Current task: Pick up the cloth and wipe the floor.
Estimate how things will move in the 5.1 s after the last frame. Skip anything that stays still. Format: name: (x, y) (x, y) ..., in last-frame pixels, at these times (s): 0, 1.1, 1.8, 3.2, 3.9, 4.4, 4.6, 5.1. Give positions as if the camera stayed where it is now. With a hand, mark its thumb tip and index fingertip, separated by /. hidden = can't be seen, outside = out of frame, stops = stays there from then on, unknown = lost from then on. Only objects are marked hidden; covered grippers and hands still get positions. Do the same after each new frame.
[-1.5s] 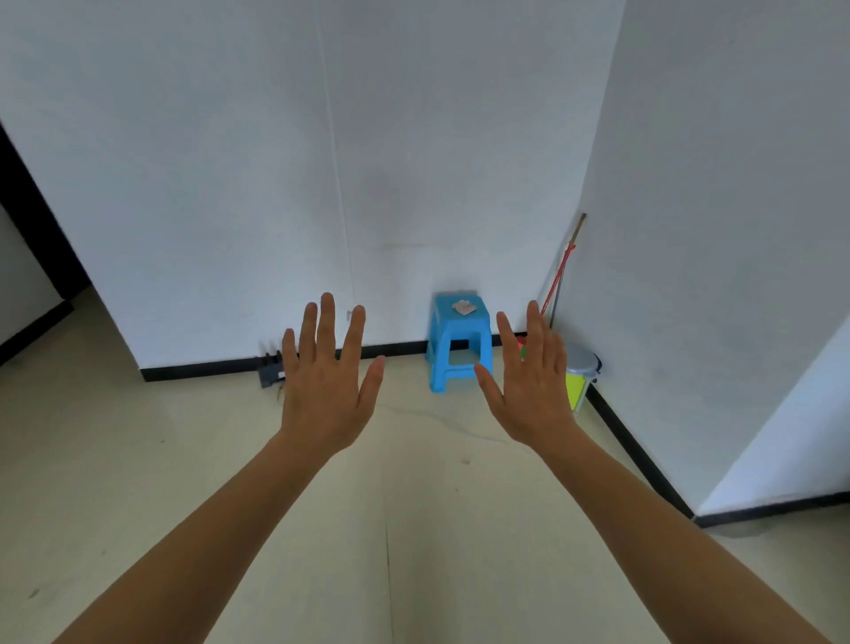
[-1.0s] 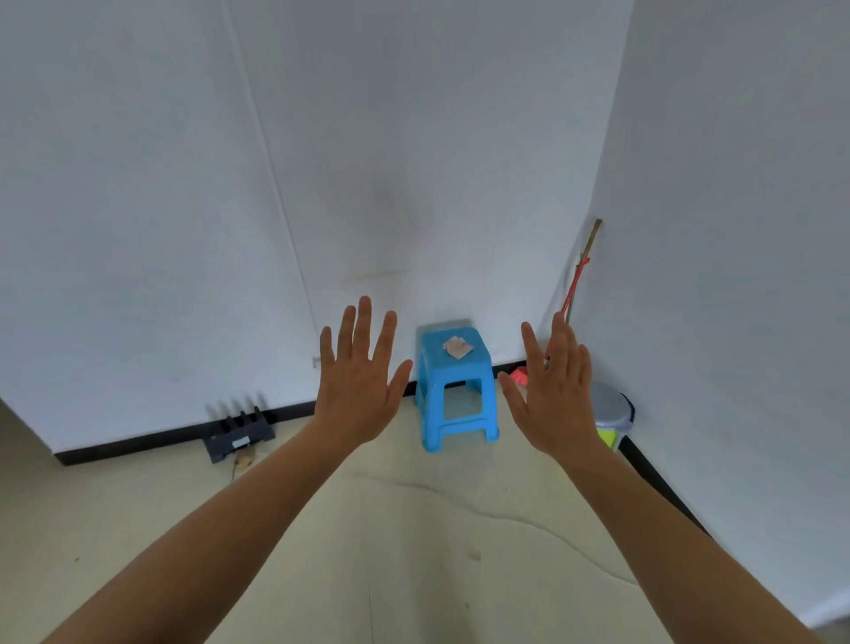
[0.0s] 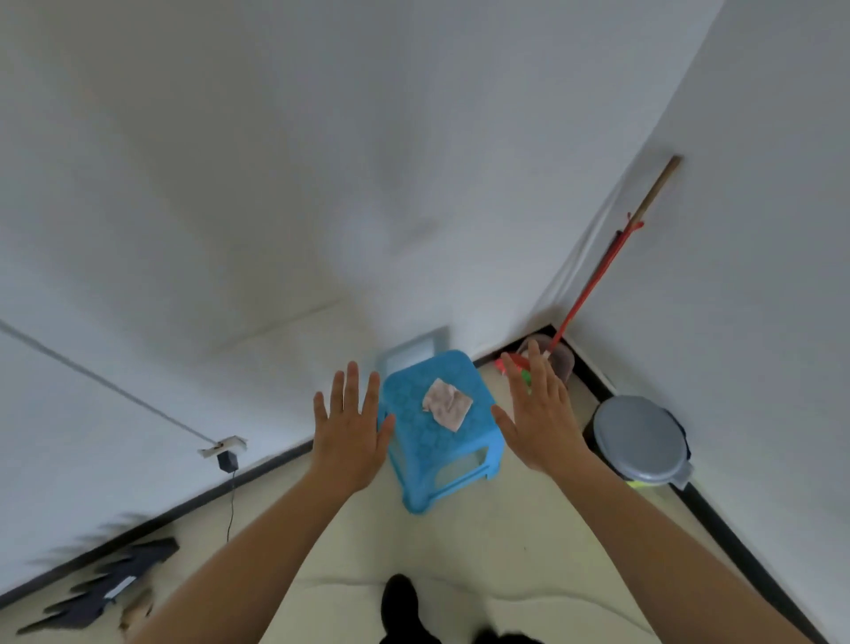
small pale cloth: (448, 404) (463, 411) (728, 476) hidden hidden hidden hidden hidden
left hand: (390, 412)/(368, 381) (421, 442)/(421, 418) (590, 376)/(611, 334) unknown
right hand: (493, 404)/(508, 354) (480, 411)/(479, 410) (788, 494)/(786, 483) unknown

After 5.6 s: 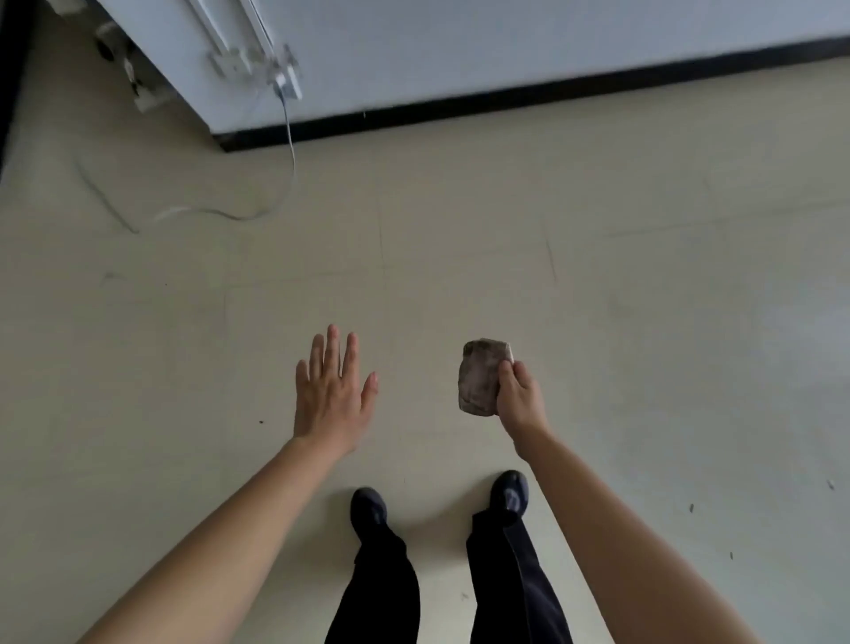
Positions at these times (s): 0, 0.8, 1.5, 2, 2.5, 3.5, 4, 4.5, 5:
small pale cloth: (483, 377) (441, 378) (417, 359) (421, 389) (415, 417) (499, 362) (559, 405) (497, 365) (498, 360)
left hand: (371, 371)/(348, 335) (389, 402)/(381, 384) (381, 385)/(375, 372) (372, 389)/(372, 372) (374, 382)/(373, 373) (396, 377)/(390, 364) (444, 376)/(439, 359) stops
right hand: (507, 364)/(496, 382) (442, 394)/(440, 388) (413, 367)/(414, 351) (424, 396)/(419, 382) (419, 426)/(410, 411) (485, 367)/(501, 355) (546, 405)/(565, 398) (492, 375)/(497, 358) (487, 370)/(498, 353)

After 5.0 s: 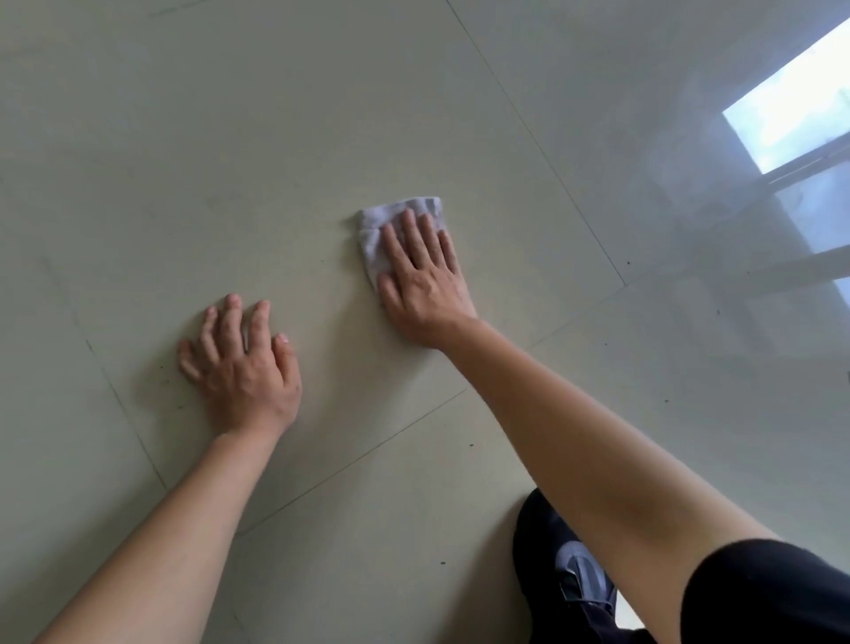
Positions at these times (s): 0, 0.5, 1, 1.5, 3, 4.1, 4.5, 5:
small pale cloth: (402, 239) (551, 226) (179, 331) (102, 265) (112, 176) (110, 46) (139, 124) (370, 69)
left hand: (274, 337)/(257, 310) (243, 338)/(217, 303) (41, 372)/(10, 329) (33, 395)/(15, 333) outside outside outside (114, 120)/(77, 94)
right hand: (387, 273)/(395, 223) (518, 226)/(558, 210) (213, 370)/(185, 335) (102, 313)/(84, 277) (131, 213)/(116, 183) (130, 86)/(109, 58) (143, 175)/(126, 140) (340, 99)/(362, 57)

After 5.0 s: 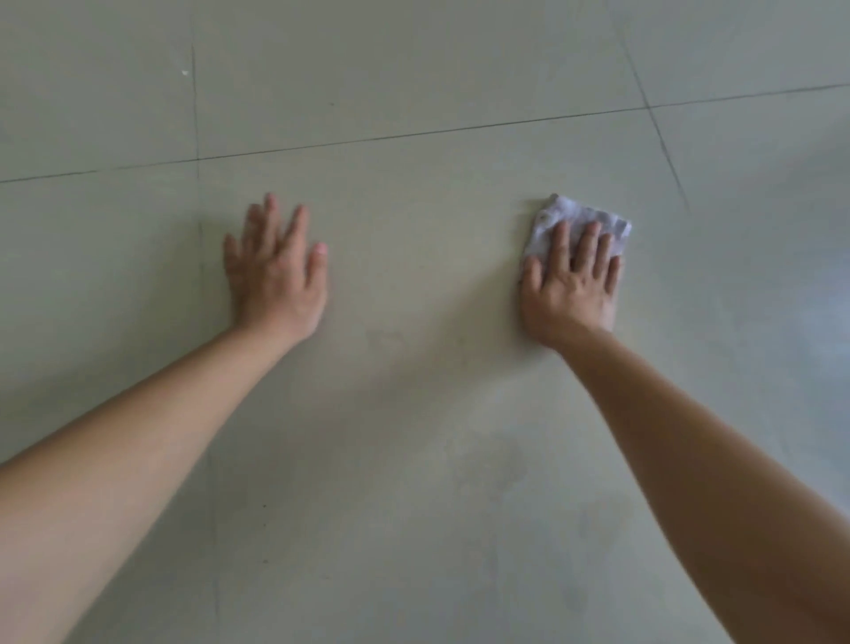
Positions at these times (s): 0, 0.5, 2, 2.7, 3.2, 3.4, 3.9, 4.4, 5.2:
small pale cloth: (575, 239) (550, 150) (726, 369) outside outside outside outside outside outside
left hand: (318, 246)/(295, 209) (445, 254)/(403, 207) (514, 381)/(504, 334) (540, 455)/(538, 409) (670, 509)/(685, 447) (751, 478)/(749, 419) (724, 442)/(725, 407) (747, 306)/(725, 250) (741, 312)/(720, 254)
right hand: (532, 260)/(568, 222) (508, 170)/(531, 134) (694, 394)/(717, 352) (791, 563)/(840, 533) (818, 499)/(839, 455) outside (848, 479)/outside outside outside

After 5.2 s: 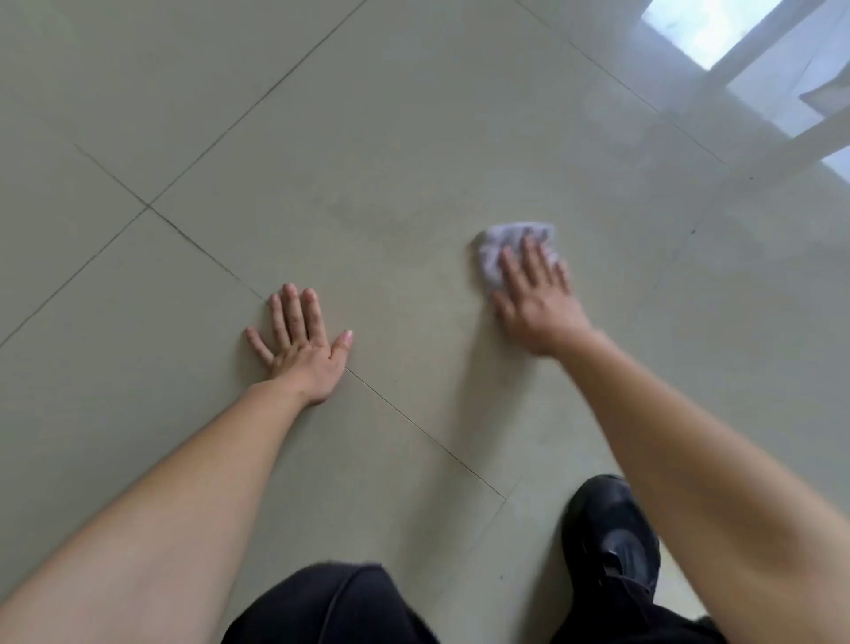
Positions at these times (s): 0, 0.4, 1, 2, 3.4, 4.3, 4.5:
small pale cloth: (517, 258) (379, 331) (324, 292) (313, 99) (658, 256) (530, 128) (516, 118)
left hand: (347, 330)/(305, 290) (277, 310)/(254, 286) (231, 280)/(184, 259) (234, 284)/(184, 258) (391, 227)/(344, 193) (436, 221)/(395, 184) (433, 222)/(393, 185)
right hand: (499, 290)/(511, 254) (382, 382)/(367, 339) (327, 342)/(311, 304) (291, 126)/(292, 94) (626, 280)/(640, 248) (507, 154)/(508, 122) (516, 152)/(507, 125)

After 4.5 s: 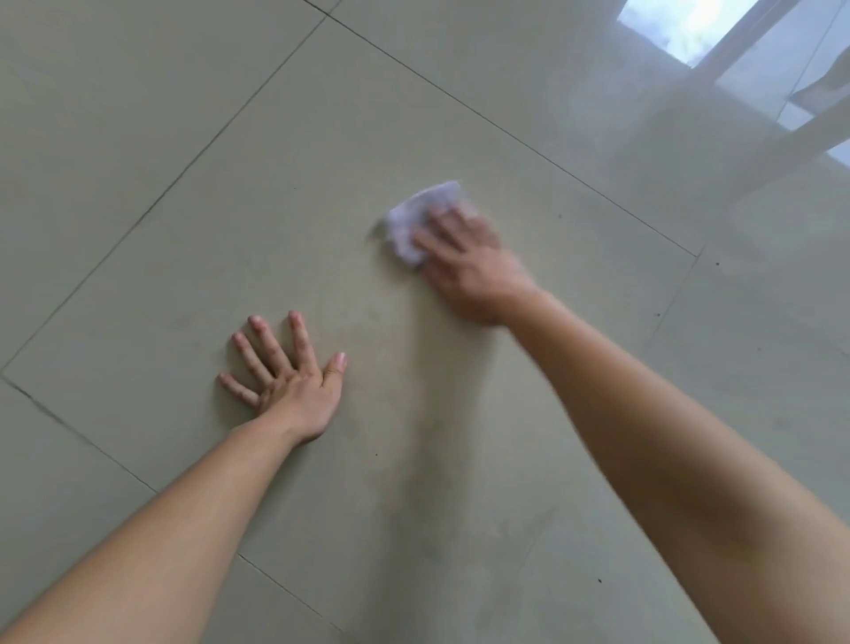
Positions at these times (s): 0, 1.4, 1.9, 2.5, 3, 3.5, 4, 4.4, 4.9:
small pale cloth: (428, 223) (326, 141) (243, 102) (539, 243) (530, 466) outside outside (663, 230) (716, 84)
left hand: (341, 352)/(292, 312) (235, 344)/(168, 318) (234, 341)/(162, 316) (239, 345)/(171, 318) (349, 486)/(325, 431) outside/(809, 60) outside (572, 206)/(528, 172) (534, 163)/(477, 137)
right hand: (430, 263)/(420, 228) (322, 183)/(314, 156) (237, 148)/(240, 127) (500, 273)/(522, 231) (532, 486)/(507, 458) outside outside (670, 277)/(642, 232) (686, 122)/(686, 88)

